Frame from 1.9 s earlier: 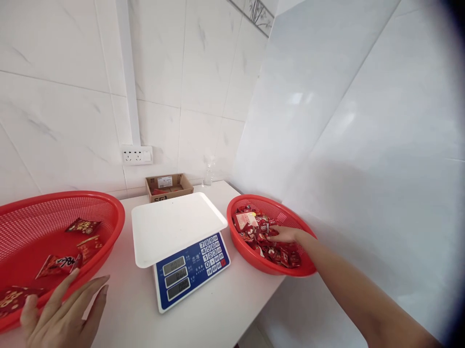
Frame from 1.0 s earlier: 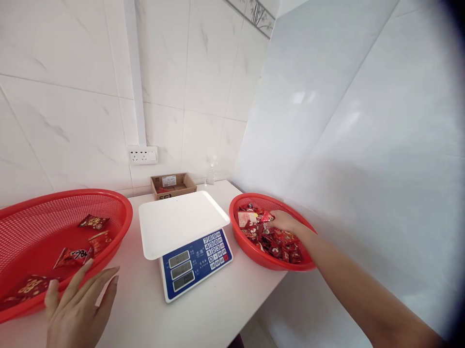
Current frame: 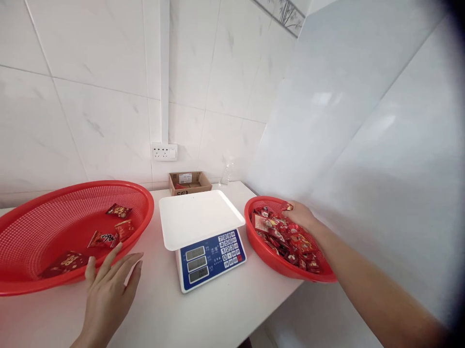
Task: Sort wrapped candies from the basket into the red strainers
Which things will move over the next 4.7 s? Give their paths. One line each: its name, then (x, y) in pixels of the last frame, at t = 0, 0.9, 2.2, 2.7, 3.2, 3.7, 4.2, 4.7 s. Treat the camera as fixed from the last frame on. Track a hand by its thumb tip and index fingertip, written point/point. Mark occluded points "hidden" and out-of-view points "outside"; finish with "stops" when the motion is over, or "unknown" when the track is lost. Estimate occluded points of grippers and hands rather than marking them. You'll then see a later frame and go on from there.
red candy with gold lettering: hidden (197, 221) (197, 221) (197, 221) (197, 221) (197, 221) (206, 217) hidden
large orange-red candy packet: hidden hidden hidden hidden (287, 204) (189, 207) (185, 212) (185, 212)

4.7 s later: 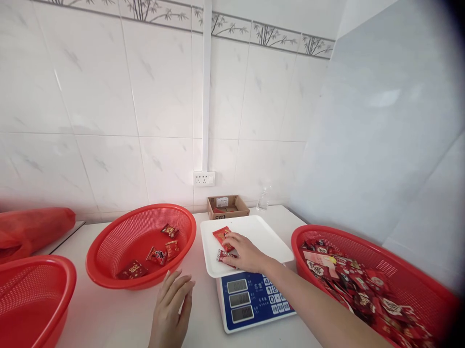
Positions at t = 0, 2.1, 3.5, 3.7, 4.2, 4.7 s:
small red wrapped candy: hidden hidden (365, 253) (324, 237) (240, 242) (247, 236)
right hand: (224, 261)/(222, 247) (390, 298)/(381, 297) (358, 258)/(353, 249) (314, 243)/(312, 234) (238, 248)/(235, 239) (240, 240)/(240, 231)

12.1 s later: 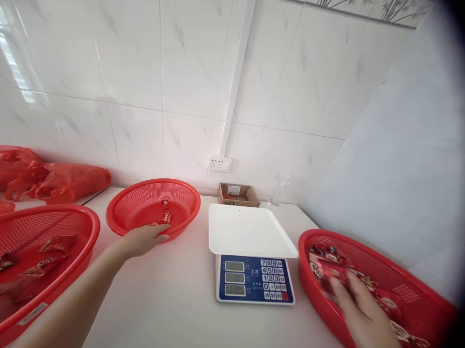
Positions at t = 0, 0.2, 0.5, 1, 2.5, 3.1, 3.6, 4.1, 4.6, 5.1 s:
square red candy with gold label: hidden (272, 243) (225, 228) stops
left hand: (167, 232)/(167, 224) (163, 230)/(161, 217) (187, 245)/(188, 233) (192, 255)/(194, 245) (188, 253)/(193, 249) stops

